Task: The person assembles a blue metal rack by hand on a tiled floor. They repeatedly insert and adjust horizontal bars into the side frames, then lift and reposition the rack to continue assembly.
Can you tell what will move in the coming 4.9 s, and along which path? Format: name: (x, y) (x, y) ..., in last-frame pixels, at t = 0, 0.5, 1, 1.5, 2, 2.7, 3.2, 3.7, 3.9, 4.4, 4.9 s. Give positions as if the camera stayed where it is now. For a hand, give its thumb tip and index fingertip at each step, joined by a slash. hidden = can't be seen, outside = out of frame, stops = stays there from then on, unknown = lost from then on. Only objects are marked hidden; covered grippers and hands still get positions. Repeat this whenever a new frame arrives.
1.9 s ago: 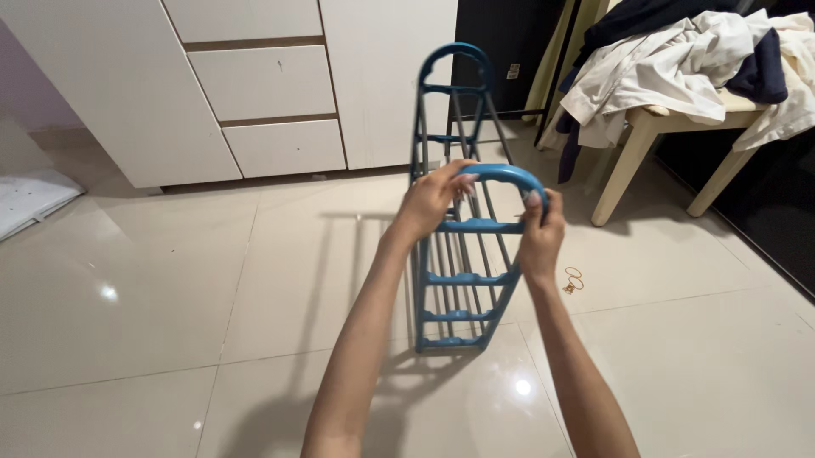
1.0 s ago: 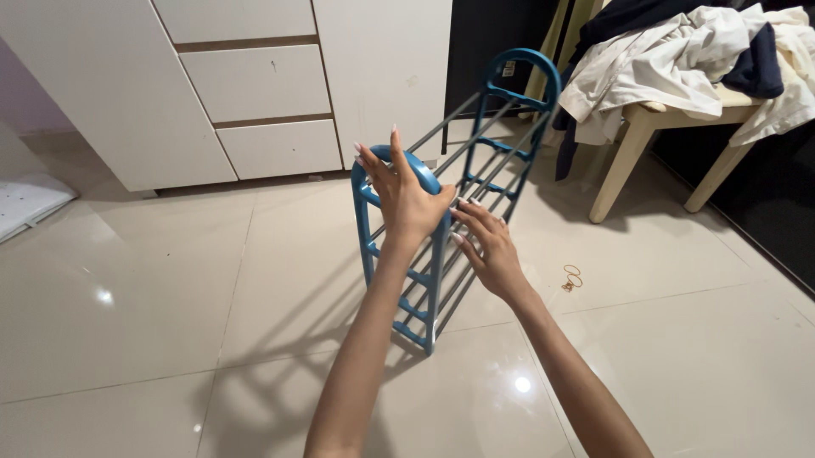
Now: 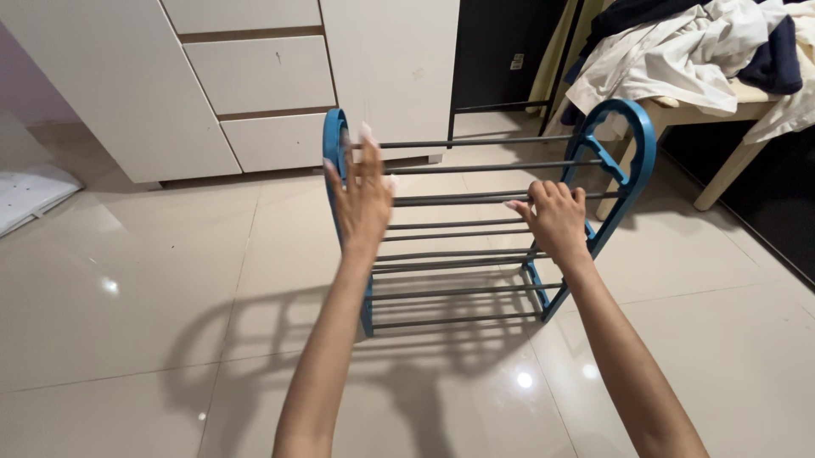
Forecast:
blue shoe rack with grey bars: (469, 223) (452, 231) (461, 230) (452, 233) (445, 260) (439, 273) (438, 275) (437, 281) (438, 284) (436, 279) (434, 276)
left hand: (393, 178)/(373, 136) (443, 221)/(429, 213) (410, 248)/(413, 224) (399, 265)/(407, 249) (388, 241)/(394, 229) (387, 252)/(394, 242) (394, 258)/(398, 248) (469, 273)/(458, 250) (502, 277)/(498, 262) (515, 297)/(515, 298) (514, 297)/(510, 296)
right hand: (508, 204)/(533, 200) (553, 223)/(569, 193) (567, 259)/(582, 228) (550, 257)/(553, 251) (531, 239)/(537, 234) (507, 244)/(511, 239) (521, 252)/(534, 232) (534, 256)/(530, 249) (538, 263)/(531, 258) (541, 270)/(522, 280) (523, 276)/(523, 279)

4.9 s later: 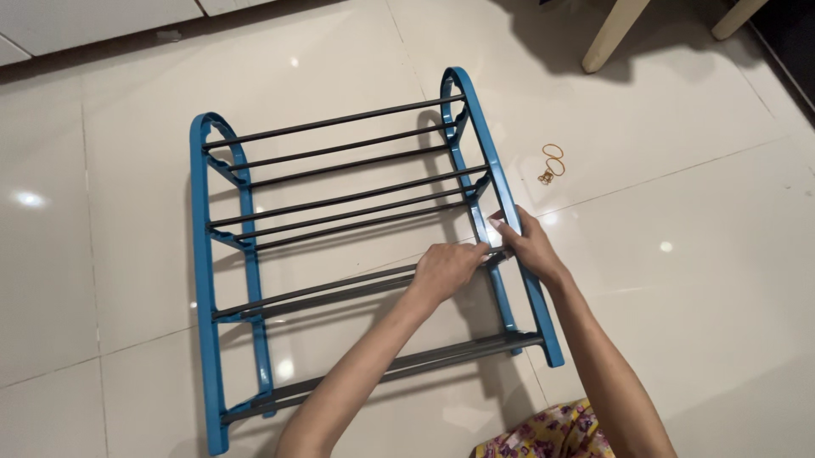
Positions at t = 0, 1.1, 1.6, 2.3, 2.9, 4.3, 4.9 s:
blue shoe rack with grey bars: (360, 248) (382, 259) (383, 256) (382, 257) (380, 251) (385, 258) (397, 259)
left hand: (481, 258)/(475, 255) (271, 270)/(278, 254) (235, 267)/(259, 242) (227, 269)/(259, 240) (260, 263)/(265, 242) (263, 239)/(247, 210) (259, 212)/(258, 194)
right hand: (495, 223)/(495, 222) (412, 260)/(415, 237) (281, 303)/(300, 297) (286, 301)/(308, 300) (289, 299)/(308, 298) (328, 254)/(338, 238) (324, 227)/(340, 223)

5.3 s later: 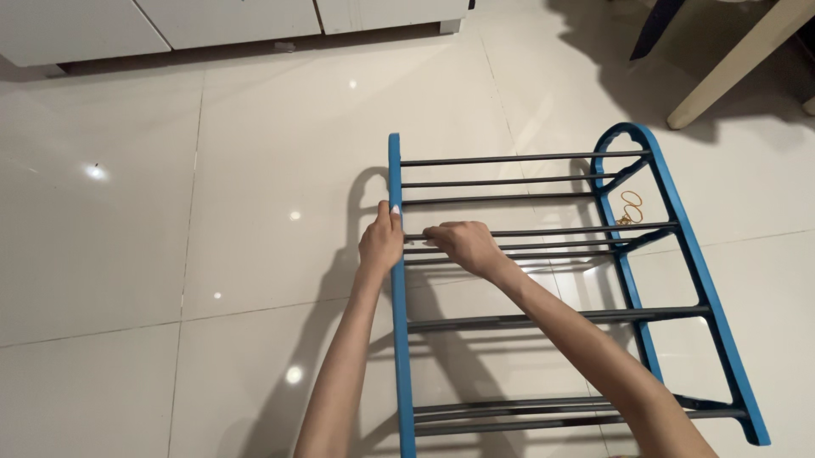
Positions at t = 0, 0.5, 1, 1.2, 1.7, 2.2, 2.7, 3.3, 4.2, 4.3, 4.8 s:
blue shoe rack with grey bars: (537, 277) (537, 277) (538, 283) (540, 281) (540, 269) (543, 278) (513, 273) (487, 265) (473, 270) (472, 270) (472, 262)
left hand: (394, 213)/(391, 211) (391, 206)/(401, 210) (390, 209)/(400, 222) (377, 209)/(403, 219) (385, 205)/(404, 223) (400, 207)/(407, 218) (380, 205)/(368, 198) (487, 201)/(470, 183) (600, 234)/(586, 230) stops
right hand: (429, 243)/(426, 235) (430, 238)/(428, 234) (419, 253)/(421, 249) (424, 251)/(420, 248) (420, 250)/(413, 246) (422, 254)/(417, 243) (534, 230)/(537, 225) (612, 235)/(618, 206) (629, 199)/(593, 210) (626, 200)/(595, 209) (609, 199)/(602, 210)

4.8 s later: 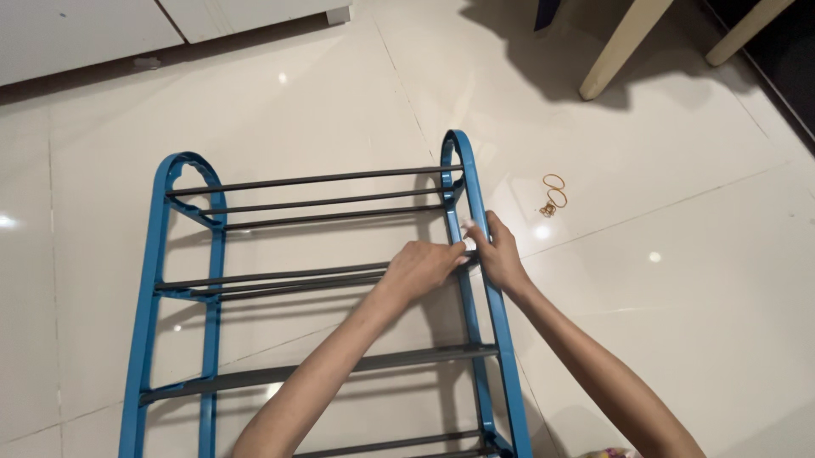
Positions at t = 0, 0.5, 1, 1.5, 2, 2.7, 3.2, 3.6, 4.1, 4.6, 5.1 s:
blue shoe rack with grey bars: (326, 313) (337, 320) (376, 316) (331, 329) (329, 327) (331, 321) (331, 323) (352, 320) (377, 324) (382, 344) (383, 357)
left hand: (465, 260)/(452, 254) (410, 262)/(394, 259) (379, 270)/(364, 267) (444, 266)/(434, 259) (447, 261)/(446, 258) (458, 255)/(452, 253) (380, 262)/(377, 260) (272, 290)/(260, 286) (226, 245)/(191, 217) (216, 285)/(202, 237) (220, 252)/(193, 224)
right hand: (470, 221)/(473, 229) (469, 222)/(477, 224) (519, 203)/(502, 205) (484, 222)/(466, 215) (483, 222)/(473, 204) (466, 220)/(472, 194) (462, 217)/(474, 196) (476, 214)/(486, 194) (485, 208)/(494, 180) (247, 242)/(248, 214) (225, 259)/(245, 252)

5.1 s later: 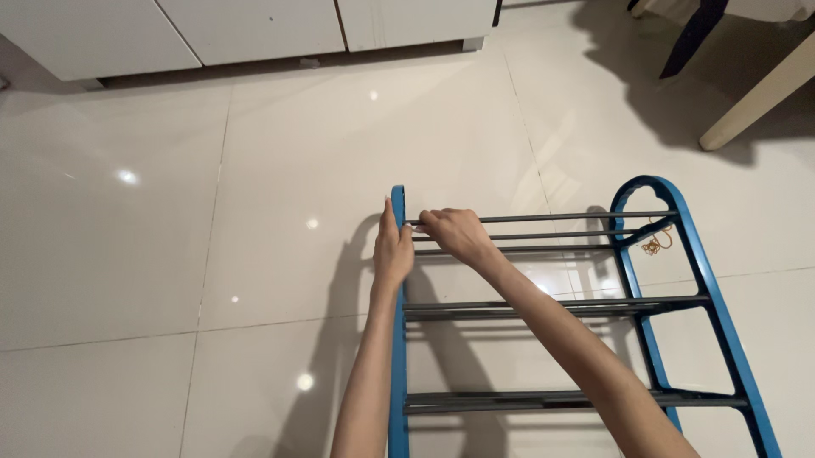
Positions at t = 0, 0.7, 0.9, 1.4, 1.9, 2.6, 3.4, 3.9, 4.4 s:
blue shoe rack with grey bars: (548, 341) (550, 345) (549, 346) (546, 343) (552, 344) (514, 322) (505, 320) (500, 315) (509, 309)
left hand: (403, 223)/(384, 196) (395, 223)/(388, 198) (394, 221)/(387, 197) (396, 219)/(388, 194) (405, 216)/(390, 197) (529, 210)/(528, 197) (636, 205)/(648, 201) (641, 212)/(642, 187) (647, 279)/(628, 267)
right hand: (417, 228)/(432, 225) (416, 228)/(423, 229) (414, 229)/(421, 228) (412, 223)/(423, 224) (491, 233)/(496, 202) (651, 227)/(668, 197) (662, 239)/(674, 202) (656, 233)/(671, 199) (662, 216)/(655, 200)

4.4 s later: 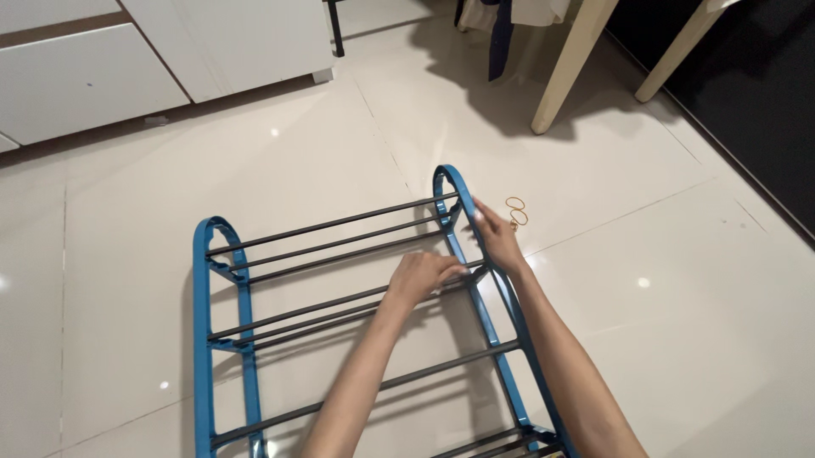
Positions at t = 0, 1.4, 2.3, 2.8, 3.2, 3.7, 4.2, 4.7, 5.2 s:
blue shoe rack with grey bars: (360, 335) (367, 332) (384, 324) (379, 323) (375, 337) (378, 302) (374, 303) stops
left hand: (467, 275)/(456, 266) (414, 279)/(406, 276) (224, 294)/(224, 273) (229, 289)/(212, 273) (232, 372)/(210, 344) (230, 333)/(229, 307) (231, 336)/(233, 309) (229, 339)/(232, 312) (228, 341)/(227, 316)
right hand: (475, 213)/(470, 199) (478, 242)/(487, 217) (275, 310)/(278, 305) (326, 337)/(317, 308) (417, 365)/(429, 358) (345, 339)/(348, 328) (266, 370)/(271, 365) (264, 370)/(260, 363) (264, 368)/(263, 364)

